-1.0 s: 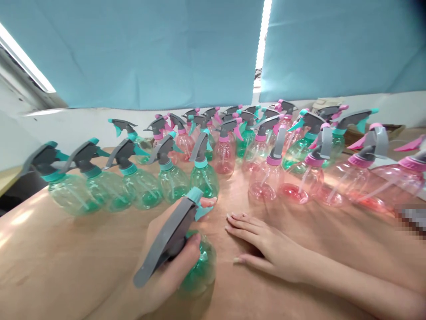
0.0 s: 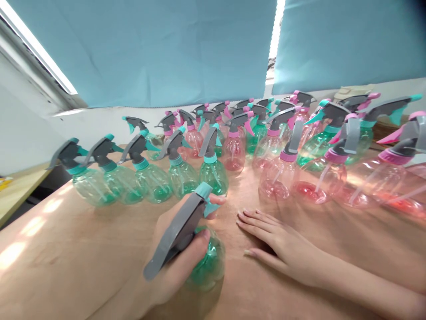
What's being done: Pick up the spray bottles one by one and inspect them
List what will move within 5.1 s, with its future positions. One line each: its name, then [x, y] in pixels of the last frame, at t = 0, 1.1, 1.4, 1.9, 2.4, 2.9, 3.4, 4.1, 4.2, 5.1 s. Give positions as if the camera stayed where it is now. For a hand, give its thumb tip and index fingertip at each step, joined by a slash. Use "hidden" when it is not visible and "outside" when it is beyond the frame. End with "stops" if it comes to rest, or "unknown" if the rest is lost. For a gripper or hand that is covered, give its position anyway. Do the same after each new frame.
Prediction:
left hand: [209, 229]/[219, 198] [208, 237]/[215, 197] [206, 237]/[214, 200] [208, 241]/[213, 202] [206, 240]/[214, 200] [206, 239]/[212, 200] [206, 239]/[212, 199] [208, 232]/[216, 217] [207, 231]/[216, 205] [216, 232]/[224, 192]

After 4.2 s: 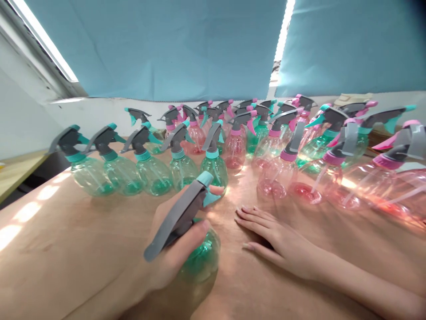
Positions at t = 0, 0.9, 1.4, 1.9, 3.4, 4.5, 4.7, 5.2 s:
green spray bottle: [196, 232] [204, 228] [203, 229] [203, 229] hidden [221, 221] stops
left hand: [209, 221]/[218, 196] [217, 222]/[227, 184] stops

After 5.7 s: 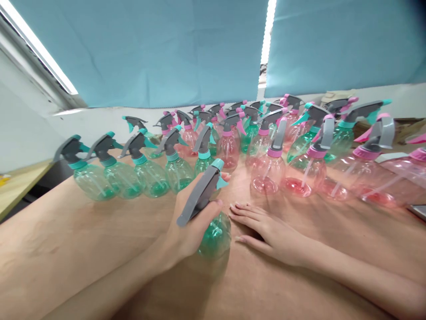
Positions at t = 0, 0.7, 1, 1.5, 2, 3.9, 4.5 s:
green spray bottle: [210, 214] [210, 214] [210, 212] [210, 212] [210, 212] hidden [231, 194]
left hand: [220, 199]/[229, 180] [218, 198]/[225, 192] [217, 198]/[224, 185] stops
right hand: [238, 242]/[227, 215] [239, 242]/[228, 216] [238, 242]/[228, 216] [239, 242]/[228, 215] [238, 242]/[228, 215] [238, 240]/[229, 216] [223, 221]/[228, 186]

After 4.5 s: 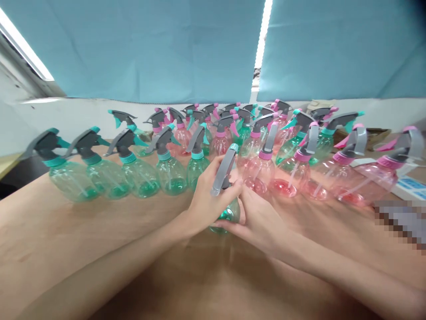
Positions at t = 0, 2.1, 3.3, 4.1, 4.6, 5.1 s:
green spray bottle: [225, 196] [231, 164] stops
pink spray bottle: [261, 164] [261, 164] [268, 181] [241, 224] [210, 225] hidden
left hand: [238, 181]/[238, 162] [236, 243]/[264, 237] [244, 203]/[248, 204] [259, 209]/[255, 179] [218, 207]/[224, 191] unknown
right hand: [216, 222]/[222, 187] [273, 170]/[278, 157] [263, 183]/[266, 174] [221, 252]/[239, 220] [224, 264]/[223, 212] [235, 257]/[231, 217]

